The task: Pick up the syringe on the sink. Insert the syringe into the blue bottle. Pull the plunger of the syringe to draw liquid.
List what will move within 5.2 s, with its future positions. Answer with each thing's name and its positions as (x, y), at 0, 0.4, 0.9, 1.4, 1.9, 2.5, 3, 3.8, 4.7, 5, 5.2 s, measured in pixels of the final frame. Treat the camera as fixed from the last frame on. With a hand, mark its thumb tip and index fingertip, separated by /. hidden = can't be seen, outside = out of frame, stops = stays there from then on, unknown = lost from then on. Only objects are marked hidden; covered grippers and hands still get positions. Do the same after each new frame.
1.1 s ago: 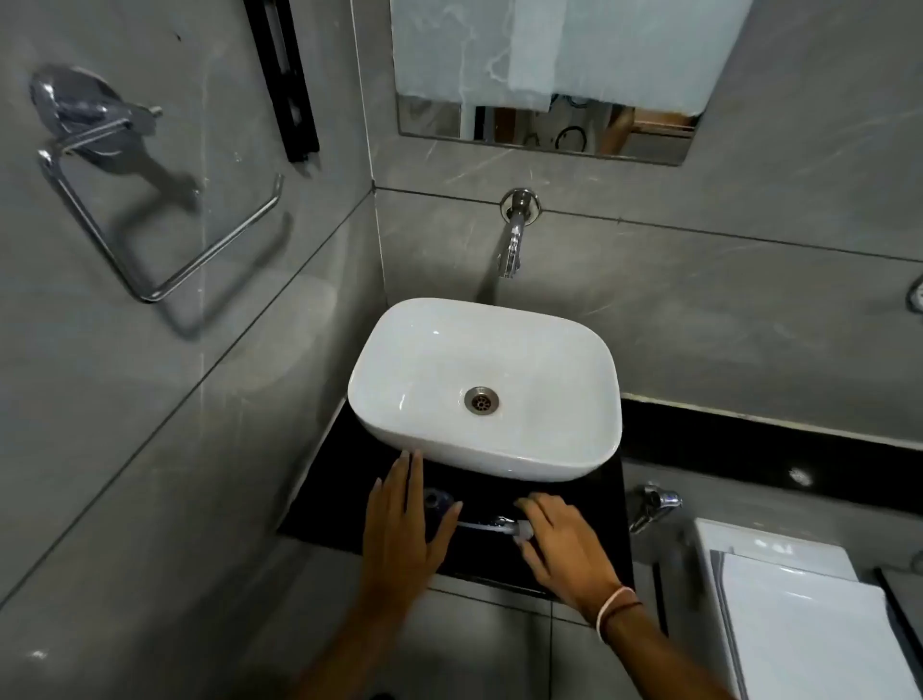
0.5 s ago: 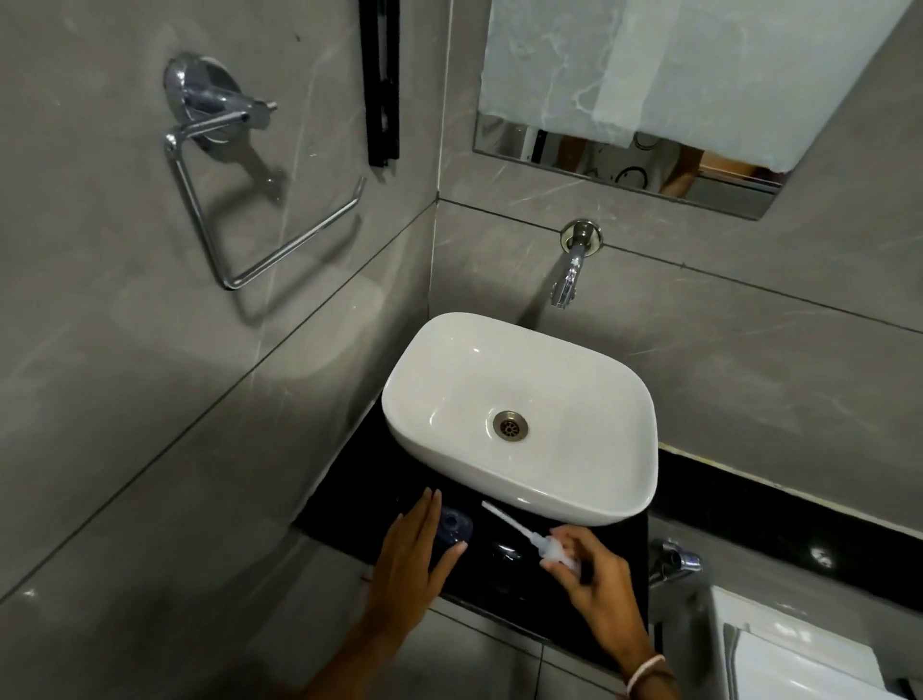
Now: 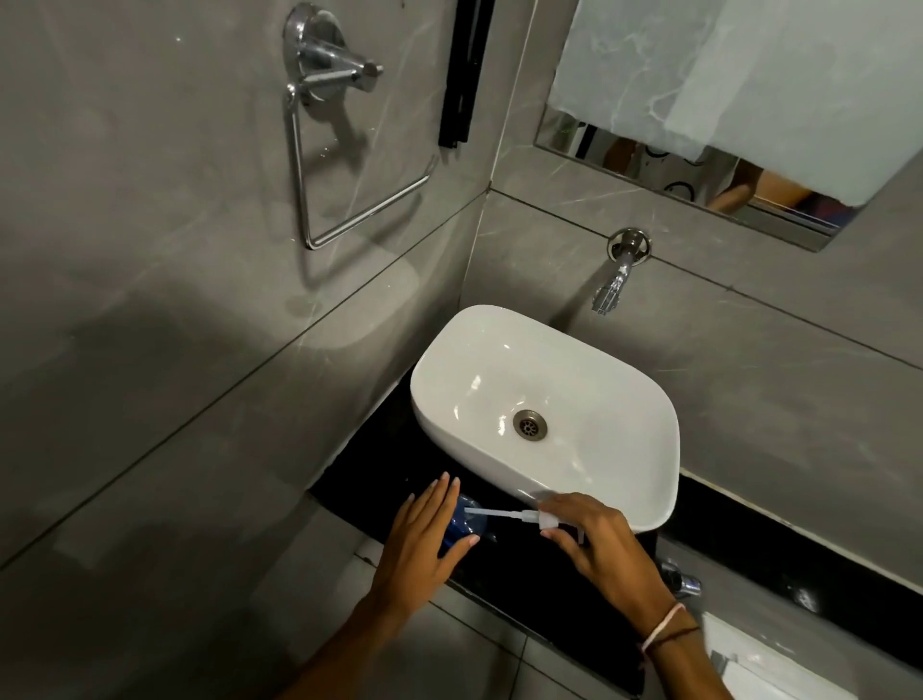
white syringe-like pump with tube: (525, 517) (504, 497) (469, 502) (475, 504) (471, 504) (475, 503) (471, 507) (472, 499) stops
right hand: (544, 527)/(535, 501) (523, 495)/(494, 472) (476, 513)/(460, 477) (468, 512)/(461, 497) (460, 526)/(463, 489) (460, 528)/(477, 492) (461, 522)/(468, 497) (453, 525)/(465, 498) (459, 510)/(456, 493) (456, 507)/(460, 492) (453, 515)/(467, 479)

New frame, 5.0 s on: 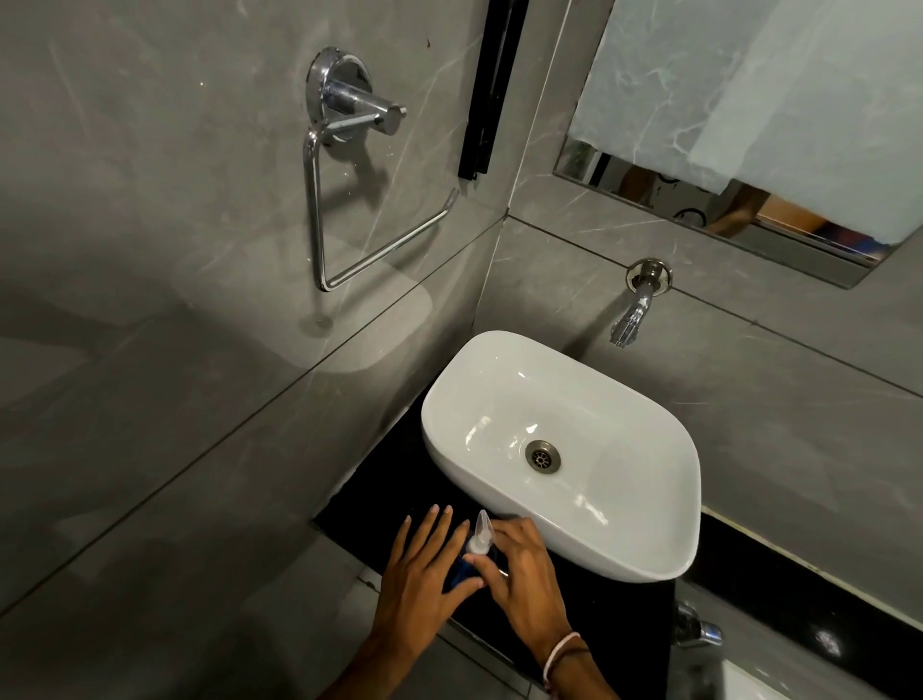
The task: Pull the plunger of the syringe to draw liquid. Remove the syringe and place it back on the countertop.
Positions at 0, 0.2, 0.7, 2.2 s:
white syringe-like pump with tube: (480, 535) (480, 541) (479, 548) (436, 510)
small blue bottle: (464, 567) (465, 569) (465, 569) (421, 526)
left hand: (482, 580)/(463, 531) (479, 582)/(463, 532) (487, 584)/(464, 537) (442, 544)/(416, 507)
right hand: (465, 549)/(469, 531) (462, 558)/(478, 518) (488, 552)/(457, 537) (444, 523)/(444, 511)

